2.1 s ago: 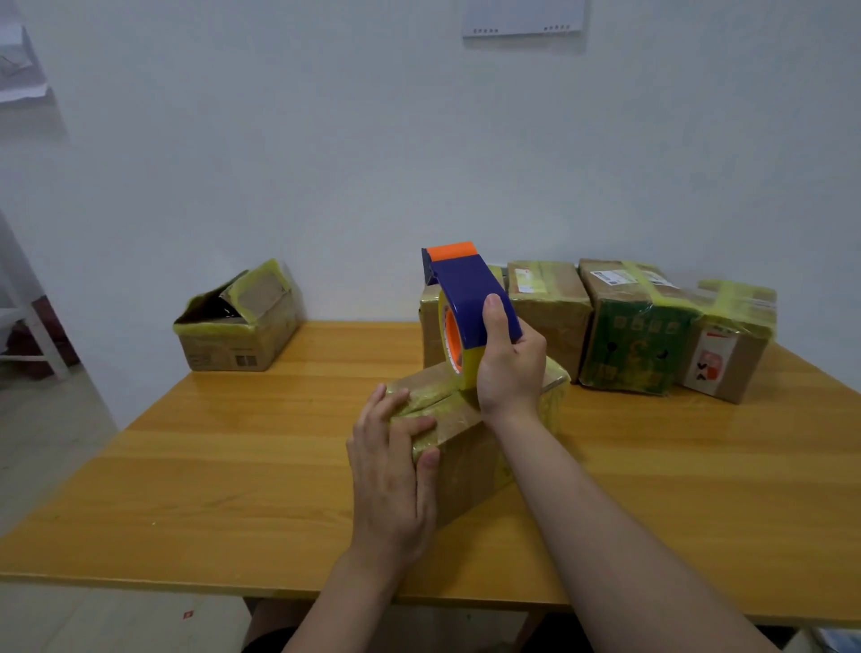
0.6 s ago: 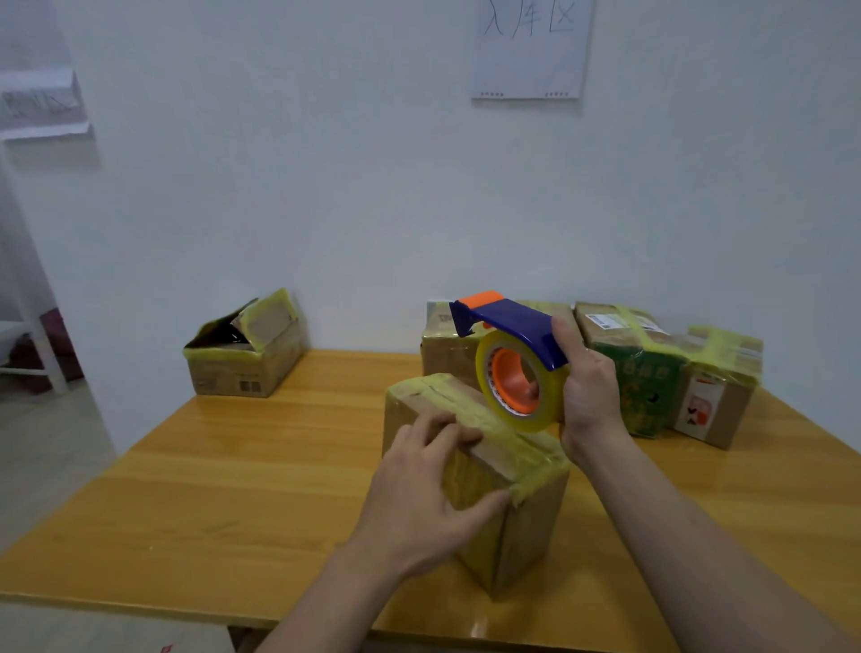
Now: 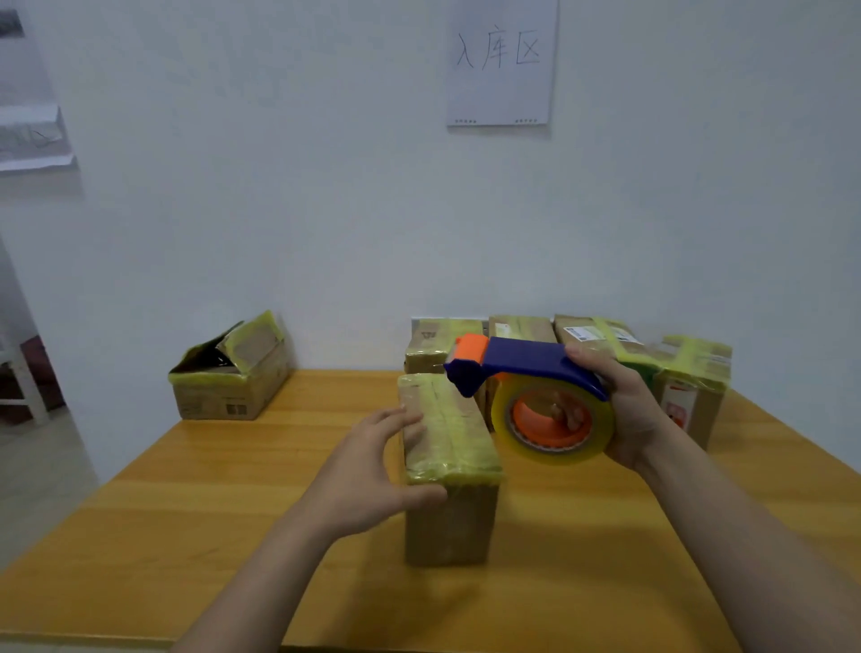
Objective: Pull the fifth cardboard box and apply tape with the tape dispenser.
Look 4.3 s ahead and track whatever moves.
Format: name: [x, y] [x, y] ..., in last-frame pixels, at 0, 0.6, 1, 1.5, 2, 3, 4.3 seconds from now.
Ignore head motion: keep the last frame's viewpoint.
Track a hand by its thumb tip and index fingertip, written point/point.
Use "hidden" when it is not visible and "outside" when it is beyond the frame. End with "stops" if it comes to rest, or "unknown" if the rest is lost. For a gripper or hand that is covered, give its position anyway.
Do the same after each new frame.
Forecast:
blue and orange tape dispenser: [535, 390] [523, 400] [539, 413] [586, 429] [582, 432] [556, 441] [586, 431]
left hand: [447, 488]/[424, 413] [424, 396]/[432, 401] [433, 406]/[441, 415] [423, 429]/[415, 438] [424, 450]/[414, 459] [429, 403]/[448, 405] [488, 430]/[473, 407]
right hand: [563, 353]/[546, 372] [557, 369]/[519, 384] [561, 378]/[542, 410] [593, 389]/[591, 417] [578, 390]/[593, 424] [545, 408]/[557, 433] [540, 403]/[574, 397]

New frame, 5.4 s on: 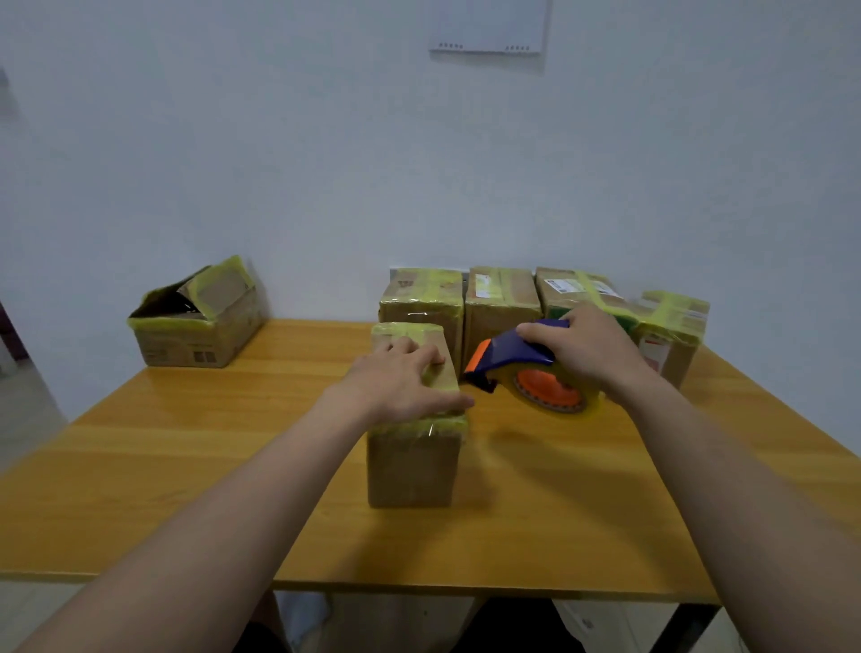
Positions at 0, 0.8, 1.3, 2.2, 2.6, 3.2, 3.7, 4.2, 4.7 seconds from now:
blue and orange tape dispenser: [535, 366] [432, 303] [431, 309] [417, 312] [421, 313] [433, 310] [430, 311] [415, 307] [430, 292]
narrow cardboard box with yellow tape: [414, 425] [408, 429] [406, 431] [403, 428] [404, 429] [408, 430] [395, 422] [392, 418] [404, 412]
left hand: [472, 395]/[440, 358] [444, 434]/[420, 371] [402, 412]/[415, 379] [405, 421]/[401, 409] [422, 426]/[423, 411] [463, 426]/[452, 420] [458, 413]/[439, 420] [427, 421]/[373, 378] [393, 417]/[371, 374]
right hand: [516, 326]/[551, 357] [469, 280]/[444, 297] [466, 284]/[441, 301] [450, 287]/[429, 307] [455, 290]/[434, 305] [469, 291]/[436, 302] [464, 293]/[431, 306] [452, 293]/[420, 302] [449, 278]/[431, 294]

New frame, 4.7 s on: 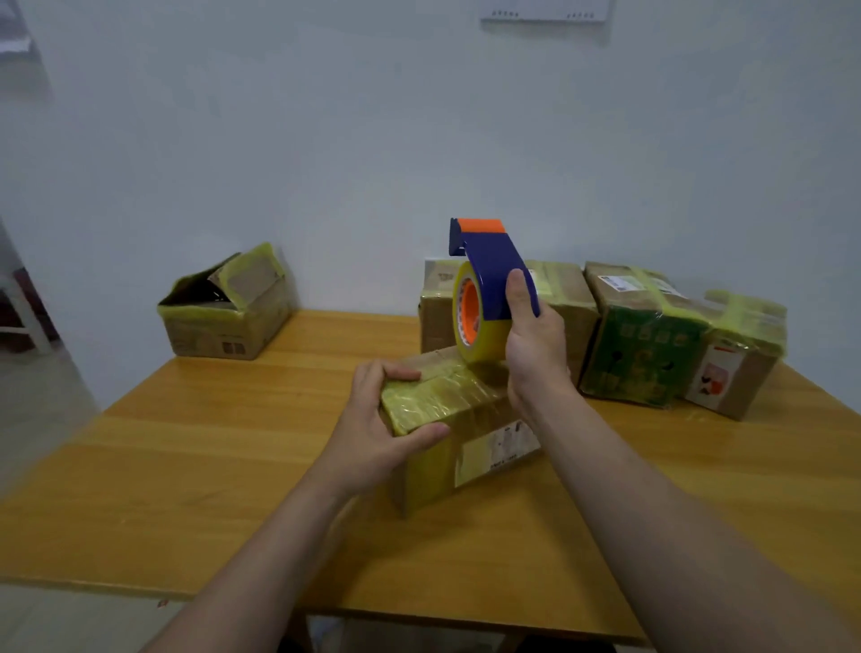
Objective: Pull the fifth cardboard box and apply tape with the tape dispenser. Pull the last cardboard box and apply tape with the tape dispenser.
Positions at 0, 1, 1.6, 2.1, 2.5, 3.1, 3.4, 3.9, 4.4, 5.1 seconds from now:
blue and orange tape dispenser: [490, 288] [485, 295] [437, 322] [456, 351] [392, 366] [352, 370] [358, 371] [397, 382] [520, 367] [559, 388]
narrow cardboard box with yellow tape: [465, 428] [472, 429] [349, 381] [389, 332] [389, 318] stops
wide cardboard box with yellow-edged flaps: [229, 311] [229, 311] [229, 311] [229, 311] [229, 311] [229, 311] [219, 323] [260, 409] [464, 490] [516, 473]
left hand: [448, 431]/[420, 378] [456, 418]/[423, 344] [361, 383]/[313, 344] [398, 355]/[370, 298] [361, 341]/[332, 305] [277, 323]/[256, 294] [266, 343]/[250, 317] [230, 390]/[208, 368] [382, 413]/[406, 443] [452, 407]/[426, 354]
right hand: [513, 273]/[490, 290] [507, 283]/[482, 302] [451, 318]/[431, 327] [465, 360]/[450, 367] [399, 377]/[387, 394] [362, 379]/[348, 388] [368, 377]/[353, 387] [421, 380]/[405, 410] [562, 329]/[529, 371] [572, 332]/[565, 375]

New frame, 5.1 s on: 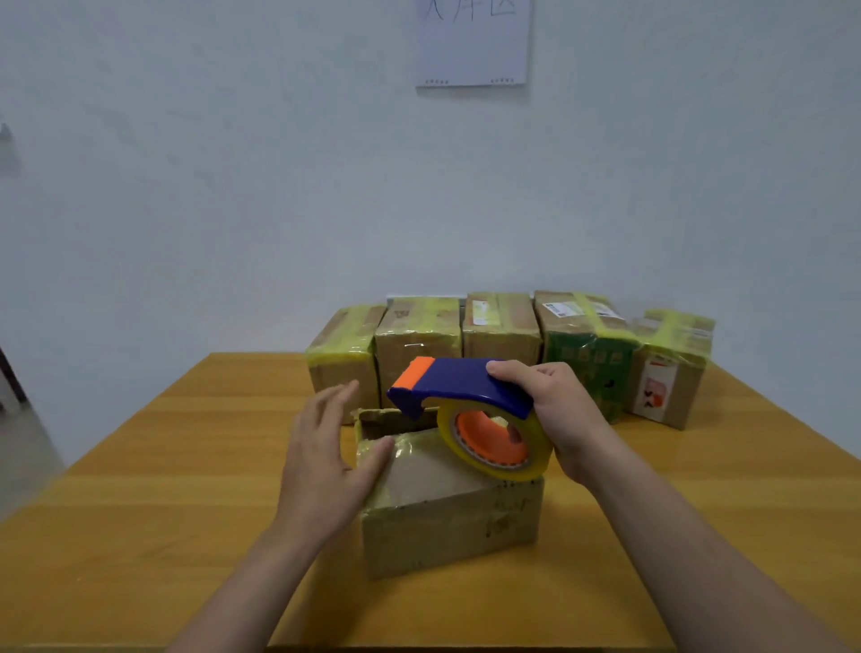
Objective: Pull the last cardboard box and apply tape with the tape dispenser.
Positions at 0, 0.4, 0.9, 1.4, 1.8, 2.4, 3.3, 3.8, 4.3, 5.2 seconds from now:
blue and orange tape dispenser: [479, 412] [477, 394] [484, 423] [484, 422] [489, 409] [489, 412] [509, 417] [508, 428] [499, 427] [482, 430]
wide cardboard box with yellow-edged flaps: [449, 495] [451, 505] [456, 513] [455, 513] [455, 513] [455, 513] [455, 513] [455, 513] [455, 513] [435, 508]
left hand: [391, 437]/[367, 389] [388, 456]/[399, 434] [393, 458]/[397, 424] [398, 406]/[413, 417] [403, 399]/[421, 398] [405, 419]/[419, 410] [391, 434]/[391, 430] [395, 444]/[391, 443] [396, 445]/[392, 447] [432, 538]/[399, 419]
right hand: [486, 360]/[484, 399] [487, 332]/[474, 360] [471, 377]/[472, 404] [496, 384]/[491, 411] [516, 384]/[504, 407] [514, 379]/[499, 401] [507, 368]/[505, 397] [477, 377]/[493, 404] [459, 373]/[480, 398] [446, 376]/[474, 406]

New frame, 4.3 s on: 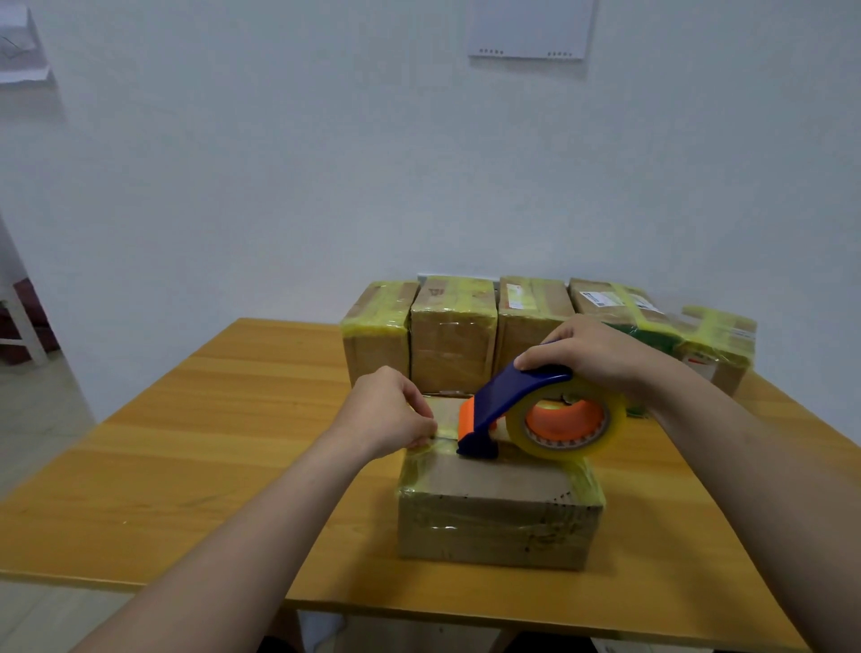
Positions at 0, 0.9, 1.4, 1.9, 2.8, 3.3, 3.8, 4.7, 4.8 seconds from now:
blue and orange tape dispenser: [546, 411] [527, 412] [495, 405] [519, 402] [535, 406] [530, 407] [545, 407] [592, 418] [601, 420]
wide cardboard box with yellow-edged flaps: [499, 490] [476, 485] [449, 478] [453, 476] [454, 475] [455, 475] [453, 475] stops
left hand: [435, 421]/[431, 422] [473, 513]/[439, 395] [447, 506]/[419, 390] [442, 502]/[421, 390] [474, 506]/[449, 400] [482, 505]/[452, 399] [481, 505]/[452, 400] [520, 504]/[492, 411] [520, 503]/[491, 411]
right hand: [509, 354]/[527, 380] [495, 355]/[518, 387] [479, 346]/[488, 376] [509, 340]/[512, 366] [517, 337]/[525, 384] [522, 339]/[533, 377] [539, 344]/[544, 369] [583, 358]/[579, 386] [593, 359]/[587, 388]

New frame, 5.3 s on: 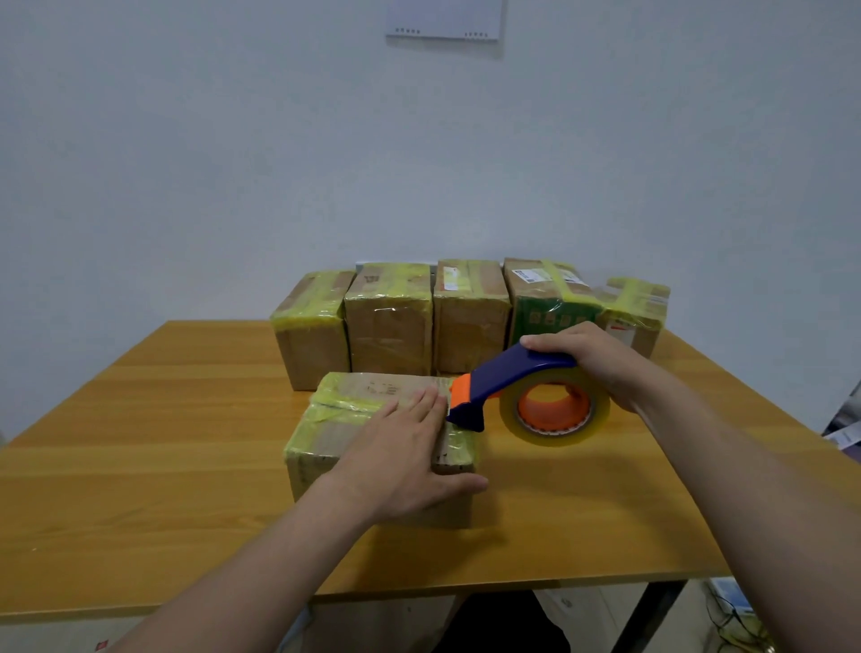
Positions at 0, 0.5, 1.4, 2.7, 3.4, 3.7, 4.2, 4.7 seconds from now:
blue and orange tape dispenser: [538, 392] [561, 404] [557, 412] [521, 401] [506, 393] [497, 419] [516, 393] [496, 367]
wide cardboard box with yellow-edged flaps: [383, 450] [383, 451] [379, 449] [345, 455] stops
left hand: [490, 474]/[449, 379] [484, 474]/[448, 385] [489, 482]/[463, 381] [454, 477]/[433, 382] [453, 478]/[432, 383] [461, 485]/[437, 381] [463, 478]/[448, 439] [467, 464]/[448, 427]
right hand: [521, 335]/[522, 366] [551, 352]/[545, 376] [544, 361]/[547, 386] [492, 353]/[522, 380] [459, 354]/[493, 362] [457, 379]/[487, 391] [505, 347]/[527, 376] [515, 324]/[510, 363]

